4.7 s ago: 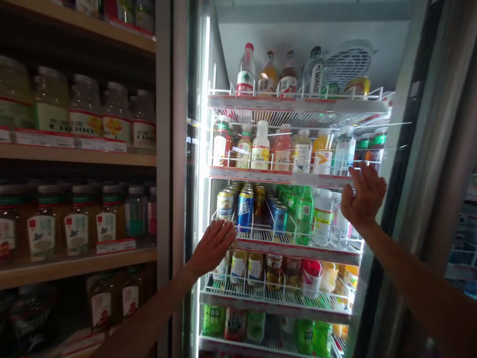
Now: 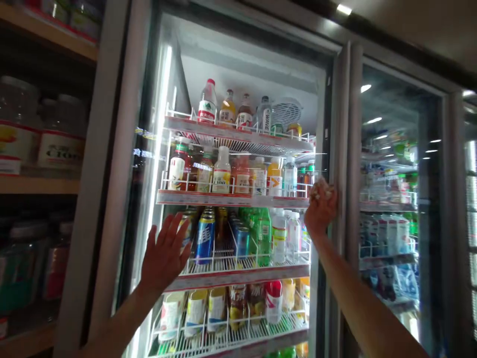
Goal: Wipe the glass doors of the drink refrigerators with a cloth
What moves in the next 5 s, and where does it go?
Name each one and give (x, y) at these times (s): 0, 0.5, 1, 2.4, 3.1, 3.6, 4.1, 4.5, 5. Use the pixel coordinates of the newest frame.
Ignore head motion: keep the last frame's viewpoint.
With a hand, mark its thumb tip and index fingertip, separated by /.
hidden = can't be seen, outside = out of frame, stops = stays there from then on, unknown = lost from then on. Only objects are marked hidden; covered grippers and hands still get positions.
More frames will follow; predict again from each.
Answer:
crumpled pale cloth: (321, 192) (312, 170) (315, 162) (295, 177) (296, 201) (276, 224) (255, 238) (274, 239) (252, 254)
left hand: (191, 241)/(189, 221) (192, 241)/(189, 221) (182, 202)/(177, 179) (182, 197)/(177, 173) (184, 198)/(177, 175) (183, 200)/(177, 177) (177, 221)/(171, 198) (174, 228)/(169, 205) (171, 242)/(163, 220)
right hand: (310, 199)/(311, 187) (299, 176)/(300, 166) (302, 169)/(302, 159) (288, 189)/(284, 178) (291, 215)/(289, 201) (283, 237)/(275, 222) (266, 250)/(256, 236) (274, 254)/(268, 237) (257, 268)/(247, 253)

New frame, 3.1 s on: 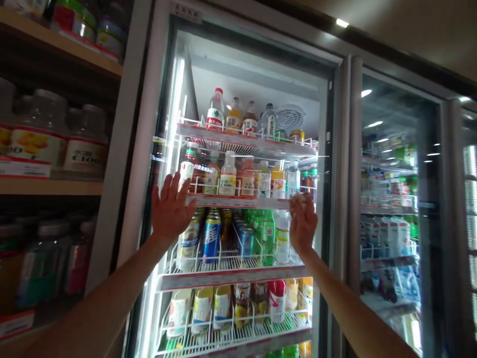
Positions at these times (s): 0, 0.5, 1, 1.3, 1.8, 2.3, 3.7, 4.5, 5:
crumpled pale cloth: (300, 204) (281, 226) (261, 239) (279, 239) (258, 254) (271, 265) (276, 267) (267, 222) (293, 224)
left hand: (196, 200)/(190, 179) (195, 202)/(190, 180) (189, 222)/(184, 200) (186, 228)/(182, 206) (183, 241)/(177, 221) (180, 251)/(175, 231) (178, 255)/(174, 235) (177, 258)/(174, 237) (185, 268)/(176, 247)
right hand: (295, 217)/(293, 203) (287, 238)/(280, 224) (271, 250)/(262, 237) (279, 254)/(274, 238) (263, 268)/(253, 253) (269, 282)/(263, 265) (275, 283)/(270, 264) (263, 241)/(258, 226) (294, 240)/(287, 229)

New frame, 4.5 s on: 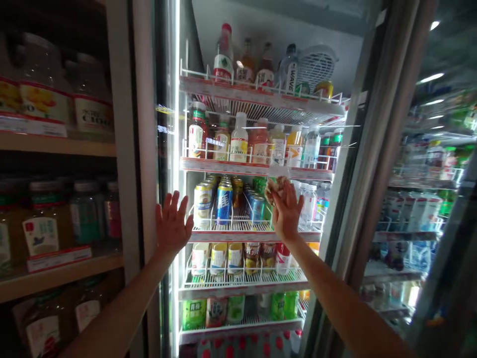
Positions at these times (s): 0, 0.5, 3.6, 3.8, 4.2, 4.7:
crumpled pale cloth: (279, 188) (306, 191) (213, 62) outside hidden hidden
left hand: (192, 216)/(187, 197) (199, 224)/(190, 206) unknown
right hand: (273, 206)/(268, 192) (305, 207)/(299, 197) (209, 105)/(184, 33) (209, 14)/outside unknown

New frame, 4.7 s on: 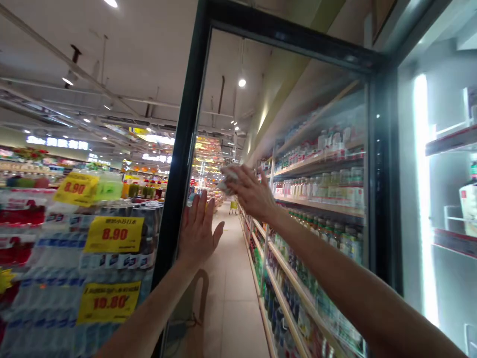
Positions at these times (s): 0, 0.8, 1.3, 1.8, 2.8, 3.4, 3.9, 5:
crumpled pale cloth: (231, 180) (321, 183) (265, 177) (247, 198) (284, 235) (294, 269) (325, 257) (312, 250)
framed glass refrigerator door: (272, 239) (272, 241) (272, 242) (276, 245) (276, 248) (271, 252) (266, 243) (274, 248)
right hand: (238, 191)/(225, 181) (316, 195)/(315, 181) (269, 195)/(262, 180) (248, 216)/(239, 204) (280, 252)/(273, 240) (300, 278)/(289, 266) (324, 273)/(317, 255) (302, 267)/(304, 248)

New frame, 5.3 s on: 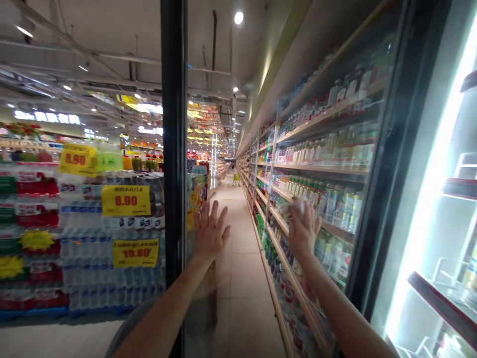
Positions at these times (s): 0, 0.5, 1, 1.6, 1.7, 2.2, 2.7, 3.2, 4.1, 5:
crumpled pale cloth: (298, 210) (249, 211) (251, 191) (203, 200) (219, 216) (232, 249) (243, 212) (244, 180) (256, 166) (288, 173)
left hand: (226, 225)/(227, 208) (231, 225)/(232, 207) (261, 204)/(262, 193) (219, 217)/(220, 204) (225, 231)/(230, 220) (229, 258)/(239, 252) (242, 224)/(253, 219) (246, 193)/(255, 185) (258, 184)/(266, 174) (289, 184)/(298, 176)
right hand: (291, 222)/(288, 207) (257, 220)/(251, 202) (287, 205)/(297, 187) (286, 204)/(294, 186) (286, 205)/(293, 187) (285, 210)/(290, 193) (287, 210)/(290, 193) (288, 209)/(291, 193) (288, 210)/(291, 194) (297, 209)/(306, 193)

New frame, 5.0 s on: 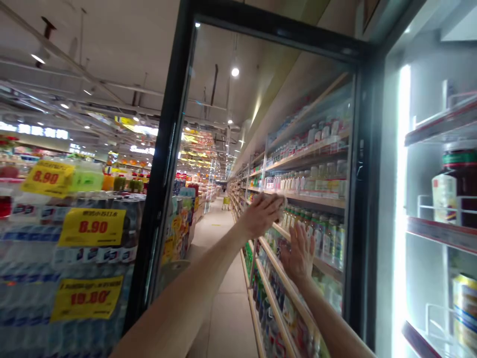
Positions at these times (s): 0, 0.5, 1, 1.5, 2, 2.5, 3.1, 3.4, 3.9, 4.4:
crumpled pale cloth: (274, 205) (246, 186) (205, 196) (217, 216) (243, 199) (246, 185) (256, 200) (307, 213) (295, 225) (296, 244)
left hand: (274, 217)/(282, 208) (256, 206)/(260, 194) (211, 211)/(215, 197) (218, 229)/(227, 217) (241, 210)/(250, 193) (228, 212)/(219, 188) (223, 221)/(219, 199) (221, 227)/(219, 206) (220, 232)/(219, 211) (218, 240)/(217, 219)
right hand: (283, 243)/(291, 227) (284, 243)/(290, 226) (283, 244)/(290, 226) (283, 244)/(290, 227) (277, 239)/(283, 221) (241, 199)/(240, 183) (256, 214)/(251, 200) (292, 224)/(297, 208) (284, 239)/(286, 223) (285, 256)/(287, 238)

